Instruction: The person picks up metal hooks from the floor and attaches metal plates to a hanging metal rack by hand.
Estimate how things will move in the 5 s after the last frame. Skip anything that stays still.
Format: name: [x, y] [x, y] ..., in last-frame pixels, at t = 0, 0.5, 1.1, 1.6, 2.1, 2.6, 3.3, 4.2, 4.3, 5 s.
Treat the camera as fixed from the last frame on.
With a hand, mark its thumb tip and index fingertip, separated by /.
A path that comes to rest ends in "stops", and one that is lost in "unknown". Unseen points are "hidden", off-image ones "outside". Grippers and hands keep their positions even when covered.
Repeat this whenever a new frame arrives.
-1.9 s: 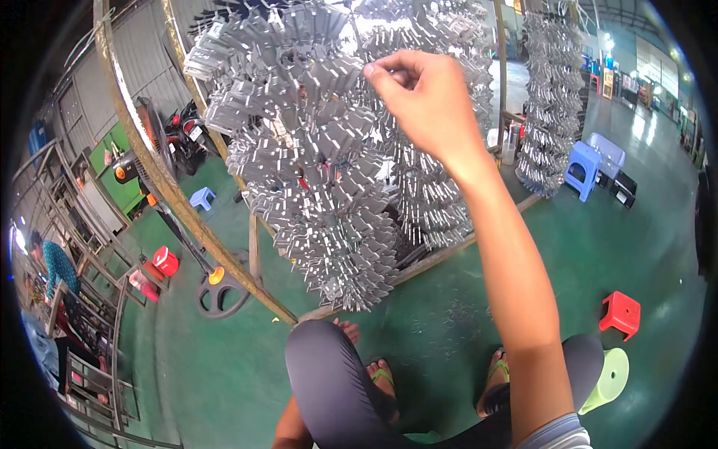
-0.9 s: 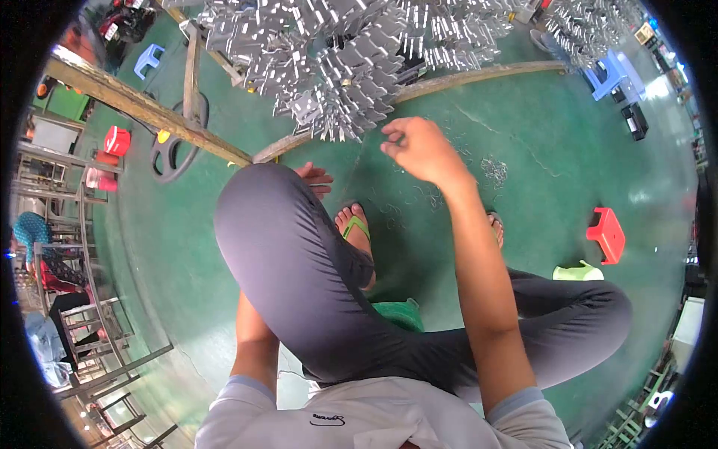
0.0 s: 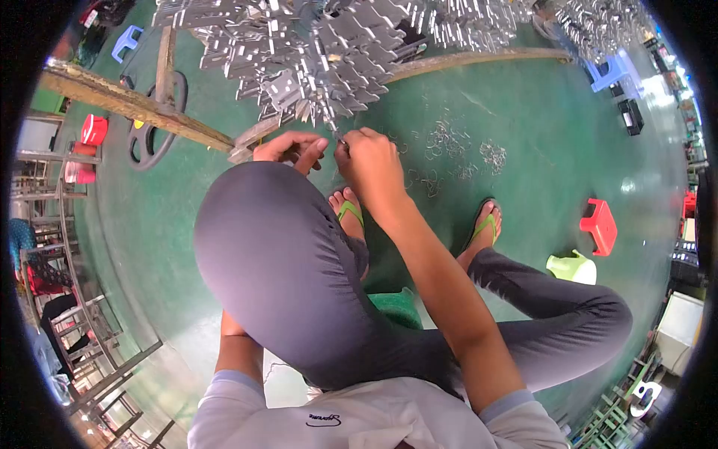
hanging rack of metal plates: [301, 45] [325, 63] [314, 66] [334, 51] [341, 44] [342, 50] [334, 46] [320, 47] [327, 44] [306, 61]
small gray metal plate: [339, 138] [337, 146] [324, 132] [323, 128] [324, 130] [323, 133] [327, 143] stops
left hand: [322, 144]/[318, 143] [340, 145]/[335, 136] [320, 129]/[320, 115] [315, 126]/[313, 118] [313, 127]/[310, 117] [312, 130]/[309, 118] [322, 143]/[319, 129] stops
right hand: [344, 147]/[350, 148] [340, 161]/[348, 158] [439, 176]/[442, 175] [443, 173]/[446, 170] [465, 146]/[466, 143] [456, 141]/[461, 136] [468, 144]/[471, 142] [469, 127]/[472, 126] [465, 127]/[468, 126] [367, 153]/[366, 140]

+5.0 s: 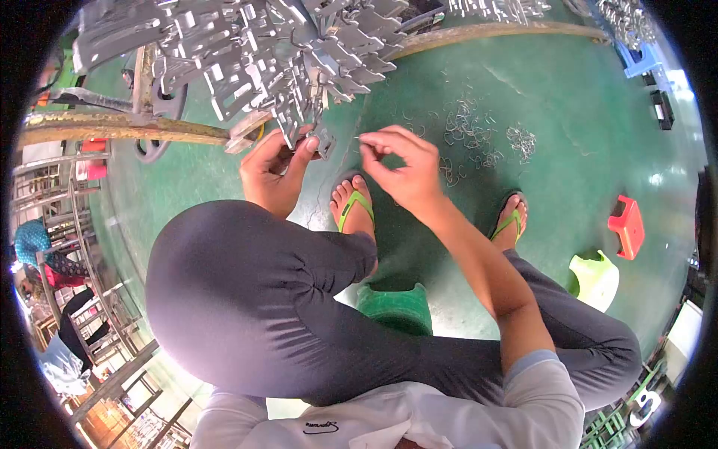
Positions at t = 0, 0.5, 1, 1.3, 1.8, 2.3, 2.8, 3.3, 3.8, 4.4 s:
hanging rack of metal plates: [264, 51] [266, 50] [279, 46] [300, 40] [317, 39] [330, 48] [348, 28] outside outside [256, 6]
small gray metal plate: [321, 143] [318, 145] [324, 144] [340, 154] [344, 135] [355, 148] [391, 177] [398, 164] [358, 135] [322, 171]
thin wire hook: [356, 138] [339, 153] [338, 147] hidden hidden hidden hidden hidden hidden hidden
left hand: [312, 143]/[309, 130] [308, 145]/[307, 135] [314, 146]/[310, 136] [331, 169]/[331, 158] [313, 124]/[319, 115] [320, 114]/[332, 116] [322, 106]/[335, 107] [335, 106]/[346, 109] [334, 102]/[341, 103] [314, 157]/[311, 148]
right hand: [368, 151]/[365, 136] [351, 159]/[346, 145] [348, 155]/[343, 142] [343, 165]/[344, 151] [342, 146]/[353, 143] [353, 156]/[368, 157] [391, 189]/[404, 184] [394, 177]/[405, 173] [346, 148]/[361, 143] [321, 178]/[327, 169]

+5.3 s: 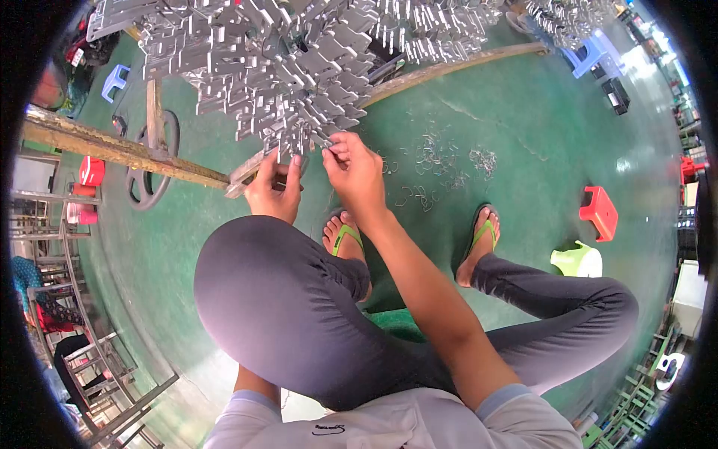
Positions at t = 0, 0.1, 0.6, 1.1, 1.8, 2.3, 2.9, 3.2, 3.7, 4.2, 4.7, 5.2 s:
hanging rack of metal plates: [275, 62] [276, 62] [280, 55] [263, 67] [262, 79] [288, 84] [287, 95] [287, 95] [316, 99] [333, 112] [325, 114] [314, 96]
small gray metal plate: hidden hidden hidden [316, 172] [317, 172] [329, 174] [335, 176] [334, 164] [345, 161] [367, 167] [362, 170] [351, 163]
left hand: [297, 163]/[284, 151] [302, 162]/[285, 150] [301, 163]/[292, 159] [327, 170]/[313, 173] [308, 171]/[302, 177] [322, 177]/[316, 177] [331, 192]/[328, 185] [311, 170]/[311, 167] [310, 154]/[316, 158] [335, 165]/[343, 164] [334, 169]/[342, 167] [332, 165]/[337, 163]
right hand: [327, 152]/[334, 138] [328, 152]/[335, 137] [324, 149]/[330, 142] [333, 186]/[333, 180] [342, 181]/[339, 172] [345, 182]/[346, 175] [332, 185]/[339, 181] [331, 172]/[343, 171] [339, 167]/[357, 172] [364, 173]/[369, 175] [355, 173]/[369, 177] [348, 169]/[360, 172]

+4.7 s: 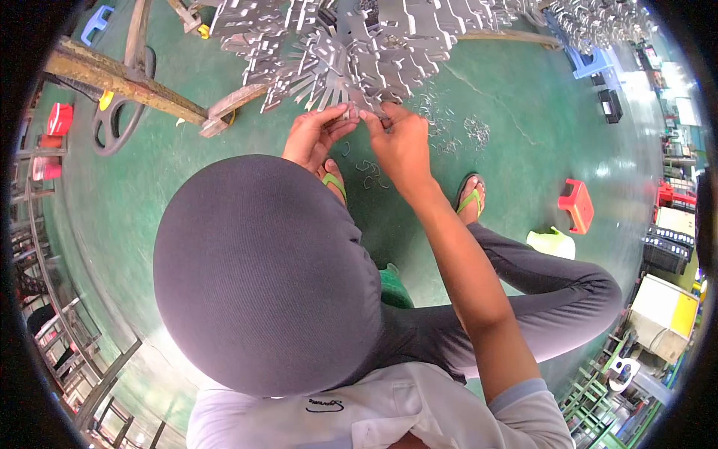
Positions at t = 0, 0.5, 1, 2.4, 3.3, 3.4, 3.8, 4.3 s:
hanging rack of metal plates: [342, 45] [338, 22] [338, 13] outside outside outside outside outside
small gray metal plate: [374, 111] [364, 101] [357, 104] [335, 137] [330, 131] [330, 135] [338, 136] [337, 136]
left hand: [338, 107]/[346, 108] [337, 103]/[342, 102] [325, 97]/[329, 96] [332, 154]/[335, 151] [211, 56]/[213, 38] [274, 107]/[270, 90] [319, 87]/[312, 68] [314, 98]/[305, 84]
right hand: [366, 114]/[379, 120] [359, 107]/[371, 113] [358, 115]/[366, 117] [353, 153]/[355, 148] [338, 146]/[338, 140] [337, 145]/[339, 138] [347, 148]/[347, 143] [341, 154]/[347, 145]

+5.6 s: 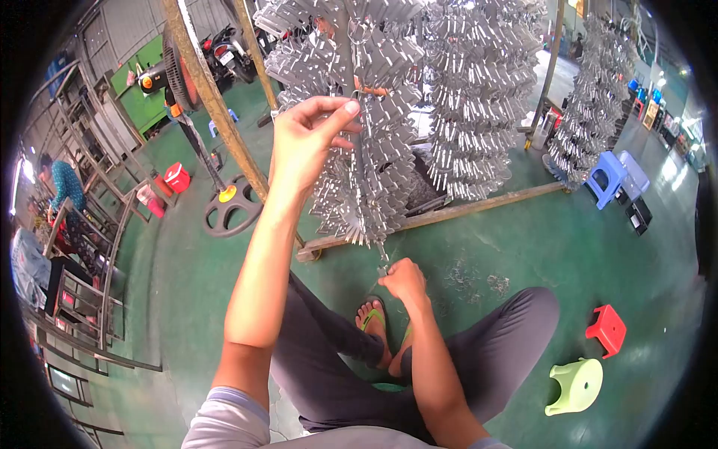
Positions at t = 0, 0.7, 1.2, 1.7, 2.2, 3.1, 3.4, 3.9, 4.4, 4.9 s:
hanging rack of metal plates: [353, 112] [376, 116] [371, 121] [355, 126] [364, 129] [374, 134] [370, 130] [374, 178] [373, 206] [373, 206]
gray metal plate: hidden [386, 125] [395, 115] [395, 114] [366, 71] [394, 61] [384, 59] hidden hidden hidden
left hand: [355, 108]/[354, 104] [370, 99]/[372, 95] [374, 102]/[374, 98] [375, 100]/[373, 102] [375, 100]/[377, 100] [398, 94]/[396, 88] [388, 92]/[386, 88] [381, 98]/[382, 95] [389, 245]/[384, 228] [401, 287]/[398, 276]
right hand: [382, 282]/[390, 278] [384, 139]/[396, 125] [402, 129]/[408, 119] [398, 131]/[405, 123] [379, 91]/[405, 86] [410, 52]/[439, 67] [403, 51]/[428, 71] [414, 147]/[439, 154] [427, 279]/[430, 279] [407, 282]/[406, 285]

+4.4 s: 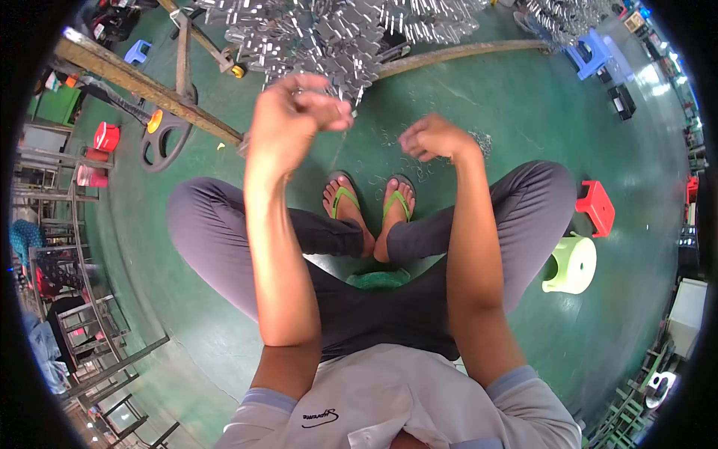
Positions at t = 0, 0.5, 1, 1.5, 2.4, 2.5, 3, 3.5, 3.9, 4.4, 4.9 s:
hanging rack of metal plates: [309, 45] [309, 45] [309, 45] [309, 45] [294, 62] [291, 56] [289, 59] [308, 61] [313, 62] [310, 64] [306, 68]
thin wire hook: hidden hidden hidden [385, 130] [343, 114] [342, 117] [342, 120] [344, 124] hidden hidden hidden
left hand: [336, 107]/[324, 85] [367, 158]/[360, 146] [299, 121]/[293, 120] [309, 99]/[304, 95] [332, 120]/[328, 131] [333, 123]/[331, 135] [334, 125]/[331, 137] [340, 135]/[337, 136] [337, 136]/[335, 132] [329, 129]/[327, 131] [301, 116]/[306, 113]
right hand: [399, 143]/[402, 143] [374, 151]/[373, 154] [403, 168]/[405, 169] [384, 130]/[387, 128] [348, 123]/[350, 112] [347, 125]/[350, 118] [345, 130]/[349, 122] [346, 131]/[347, 125] [344, 132]/[345, 126] [327, 126]/[335, 119] [324, 118]/[333, 120]

